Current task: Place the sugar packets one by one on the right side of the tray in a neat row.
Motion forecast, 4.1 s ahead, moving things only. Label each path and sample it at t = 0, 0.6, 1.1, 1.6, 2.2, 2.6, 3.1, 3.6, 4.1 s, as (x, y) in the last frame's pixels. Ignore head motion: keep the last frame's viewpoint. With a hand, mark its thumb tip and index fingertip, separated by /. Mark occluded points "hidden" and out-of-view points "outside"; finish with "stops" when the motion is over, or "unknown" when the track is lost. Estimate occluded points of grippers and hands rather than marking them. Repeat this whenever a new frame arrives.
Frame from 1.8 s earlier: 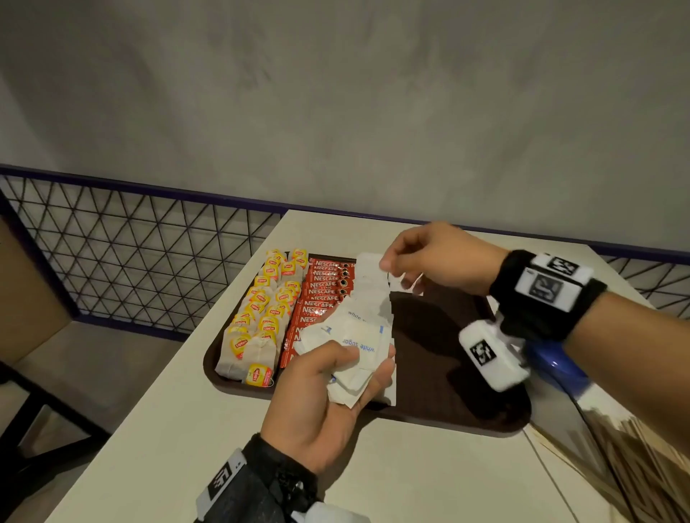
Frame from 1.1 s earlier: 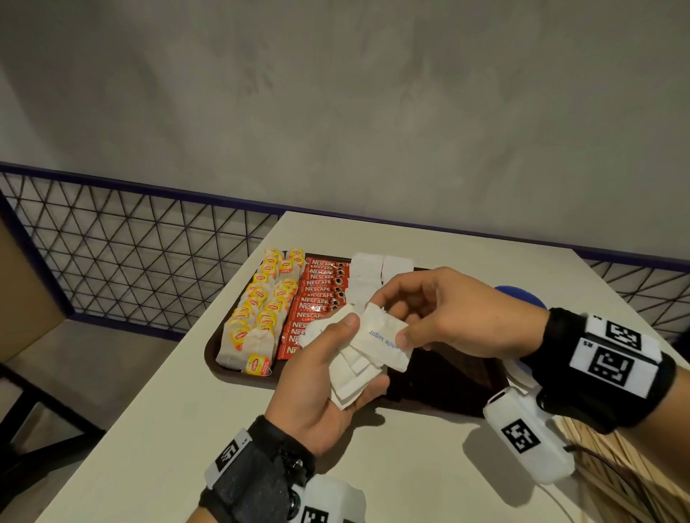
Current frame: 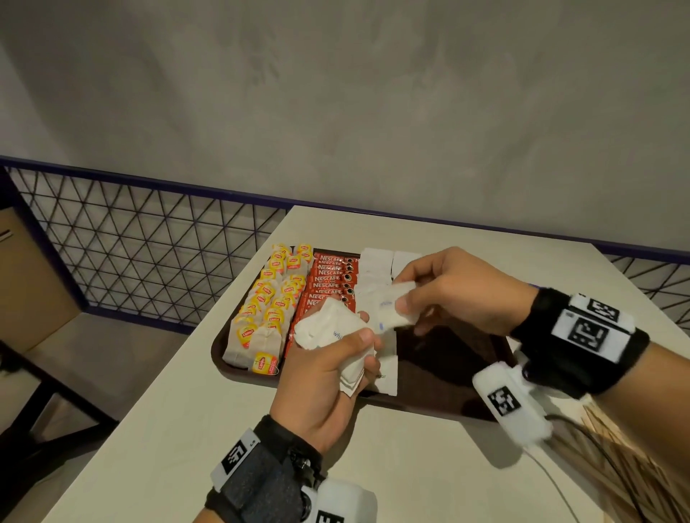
stack of white sugar packets: (336, 335) (340, 339) (351, 341) (360, 346) (346, 341) (340, 337) (344, 338) (350, 339) (351, 348)
white sugar packet: (389, 306) (409, 280) (409, 280) hidden hidden hidden hidden hidden hidden
white sugar packet: hidden hidden hidden (381, 318) (401, 332) (414, 279) (412, 288) (410, 288) hidden
white sugar packet: hidden hidden hidden hidden (356, 315) (353, 314) (358, 316) (366, 318) (399, 323)
left hand: (374, 337)/(365, 306) (372, 341)/(376, 319) (368, 344)/(376, 313) (386, 335)/(396, 312) (373, 333)/(371, 303) (364, 327)/(358, 302) (370, 331)/(367, 308) (375, 333)/(377, 315) (377, 327)/(383, 312)
right hand: (402, 305)/(393, 299) (421, 285)/(418, 279) (411, 259)/(422, 256) (391, 327)/(381, 298) (404, 314)/(398, 306) (430, 281)/(425, 271) (415, 289)/(418, 281) (389, 265)/(397, 268) (403, 322)/(396, 320)

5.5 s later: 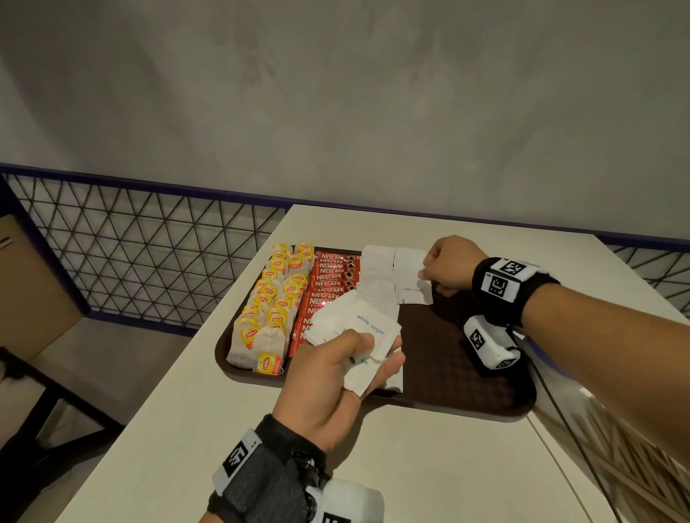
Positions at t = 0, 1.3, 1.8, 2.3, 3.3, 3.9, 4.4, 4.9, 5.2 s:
stack of white sugar packets: (350, 335) (353, 346) (358, 341) (346, 337) (351, 337) (340, 333) (340, 336) (350, 336) (364, 348)
white sugar packet: (370, 326) (416, 298) (415, 296) hidden hidden hidden hidden hidden hidden
white sugar packet: hidden hidden hidden hidden (362, 332) (408, 306) (416, 306) (416, 307) hidden
left hand: (377, 344)/(377, 310) (352, 313)/(375, 322) (367, 341)/(377, 309) (372, 325)/(373, 306) (367, 347)/(377, 319) (371, 319)/(369, 313) (366, 313)/(367, 315) (352, 344)/(362, 306) (387, 344)/(393, 314)
right hand: (421, 275)/(429, 273) (415, 300)/(425, 293) (397, 263)/(403, 266) (416, 304)/(417, 298) (416, 289)/(431, 282) (411, 306)/(409, 293) (415, 308)/(421, 302) (397, 279)/(407, 275) (375, 304)/(371, 280)

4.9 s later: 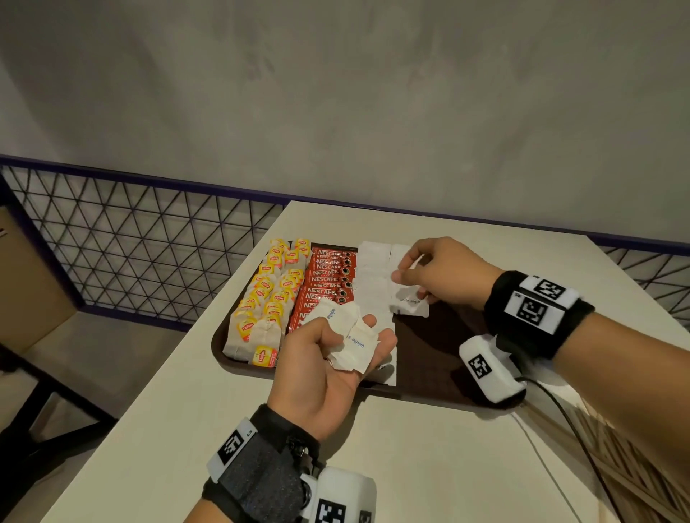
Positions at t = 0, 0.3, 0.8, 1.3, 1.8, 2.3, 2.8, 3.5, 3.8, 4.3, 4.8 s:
stack of white sugar packets: (345, 330) (358, 341) (361, 344) (347, 332) (342, 333) (349, 333) (347, 330) (348, 339) (349, 335) (361, 333) (344, 326)
white sugar packet: hidden (355, 310) (400, 313) (398, 320) (413, 305) (414, 312) hidden hidden hidden hidden hidden
white sugar packet: hidden hidden hidden hidden hidden hidden (400, 323) (425, 311) (414, 321) (415, 321) hidden
white sugar packet: hidden hidden hidden hidden hidden hidden hidden hidden hidden (367, 324) (401, 338)
left hand: (347, 337)/(358, 300) (381, 337)/(387, 308) (396, 341)/(394, 323) (381, 328)/(376, 309) (364, 310)/(362, 310) (357, 348)/(368, 312) (383, 325)/(380, 309) (362, 321)/(365, 320) (357, 338)/(364, 314) (379, 344)/(381, 312) (378, 319)/(376, 308)
right hand: (392, 274)/(402, 271) (370, 297)/(367, 275) (402, 316)/(402, 304) (406, 318)/(402, 311) (429, 308)/(424, 290) (402, 283)/(409, 279) (398, 334)/(403, 323) (433, 310)/(431, 305) (420, 325)/(424, 313) (394, 282)/(405, 287) (406, 358)/(394, 334)

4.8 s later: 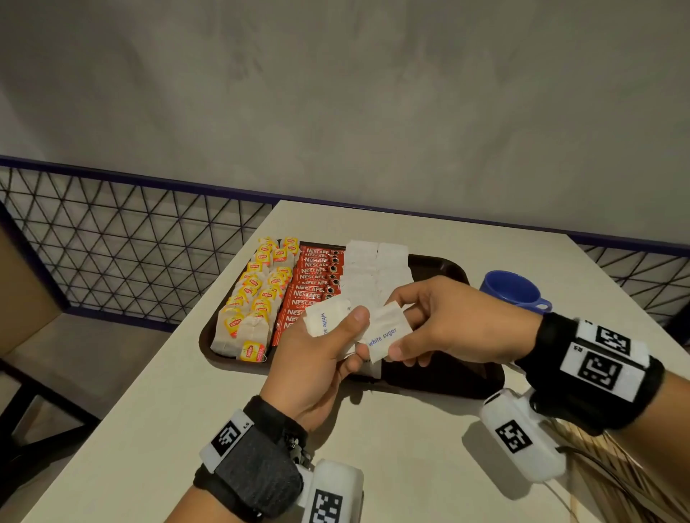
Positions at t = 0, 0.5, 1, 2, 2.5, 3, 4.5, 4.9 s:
stack of white sugar packets: (329, 320) (337, 330) (337, 328) (334, 328) (338, 327) (350, 330) (334, 314) (338, 315)
white sugar packet: (384, 331) (405, 309) (400, 323) hidden hidden hidden hidden hidden
white sugar packet: hidden hidden hidden (408, 327) (402, 337) (410, 343) hidden hidden
white sugar packet: hidden hidden hidden hidden hidden (381, 317) (404, 350) (402, 354)
left hand: (361, 313)/(361, 303) (352, 316)/(353, 315) (341, 344)/(349, 309) (346, 330)/(352, 310) (340, 347)/(351, 313) (380, 334)/(368, 309) (352, 328)/(349, 313) (353, 328)/(349, 308)
right hand: (389, 349)/(378, 328) (412, 305)/(413, 302) (402, 317)/(414, 305) (410, 326)/(411, 316) (389, 314)/(399, 305) (388, 322)/(379, 299) (406, 331)/(411, 325) (392, 360)/(393, 347)

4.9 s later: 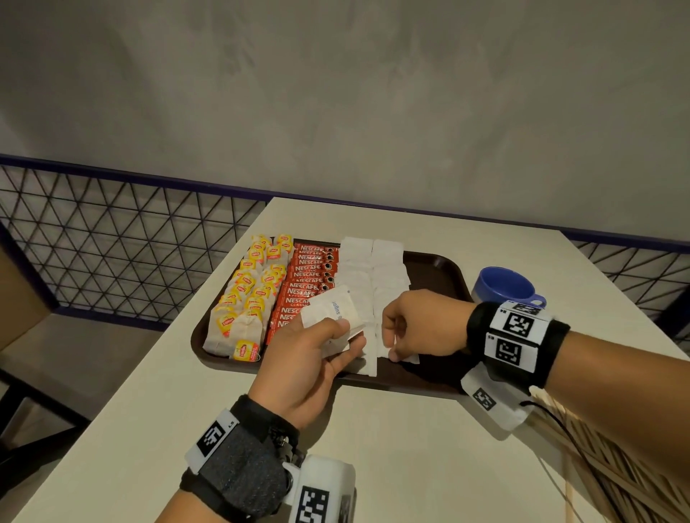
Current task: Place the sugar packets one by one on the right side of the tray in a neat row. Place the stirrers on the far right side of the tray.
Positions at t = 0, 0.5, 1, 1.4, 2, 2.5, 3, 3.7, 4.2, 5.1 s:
stack of white sugar packets: (332, 313) (347, 324) hidden hidden hidden hidden hidden hidden hidden hidden
white sugar packet: hidden (380, 322) (388, 344) (407, 359) (402, 353) (402, 353) hidden hidden hidden hidden
white sugar packet: hidden (340, 325) (329, 318) (323, 317) (363, 315) (400, 326) (400, 361) stops
bundle of wooden stirrers: (604, 458) (604, 458) (604, 458) (604, 458) (604, 458) (604, 458) (604, 458) (604, 458) outside outside
left hand: (348, 326)/(344, 305) (376, 336)/(367, 305) (361, 317)/(357, 299) (327, 337)/(333, 321) (350, 321)/(355, 313) (364, 331)/(355, 320) (343, 317)/(347, 306) (557, 443)/(575, 405) (561, 444)/(684, 428) (587, 484)/(645, 450)
right hand: (388, 357)/(388, 344) (388, 308)/(369, 285) (383, 344)/(376, 335) (404, 350)/(405, 344) (380, 283)/(386, 284) (406, 318)/(402, 313) (400, 357)/(402, 347) (686, 422)/(686, 402) outside outside

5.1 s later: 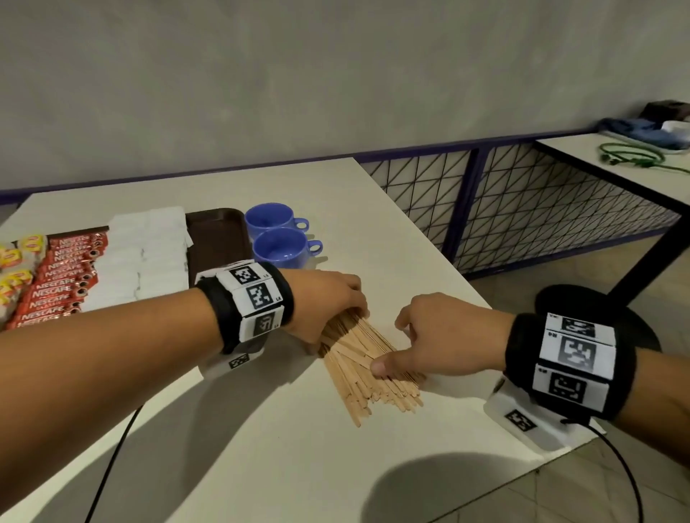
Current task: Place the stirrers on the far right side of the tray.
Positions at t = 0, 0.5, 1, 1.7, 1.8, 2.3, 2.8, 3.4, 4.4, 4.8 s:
bundle of wooden stirrers: (364, 361) (354, 348) (345, 344) (342, 342) (340, 337) (332, 317) (242, 293) (216, 332) (207, 333) (225, 324)
single wooden stirrer: hidden hidden hidden hidden hidden hidden (274, 370) (274, 370) (186, 265) hidden
left hand: (320, 353)/(366, 310) (323, 360)/(330, 331) (315, 372)/(318, 348) (320, 365)/(323, 343) (320, 365)/(320, 344) (322, 337)/(319, 324) (262, 327)/(236, 334) (224, 363)/(199, 346) (211, 355)/(208, 327) (233, 327)/(218, 313)
right hand: (367, 368)/(407, 341) (370, 372)/(377, 345) (375, 357)/(367, 345) (357, 362)/(351, 351) (354, 357)/(352, 346) (314, 347)/(320, 314) (153, 187)/(142, 196) (186, 225)/(187, 241) (197, 294)/(204, 294) (140, 234)/(122, 203)

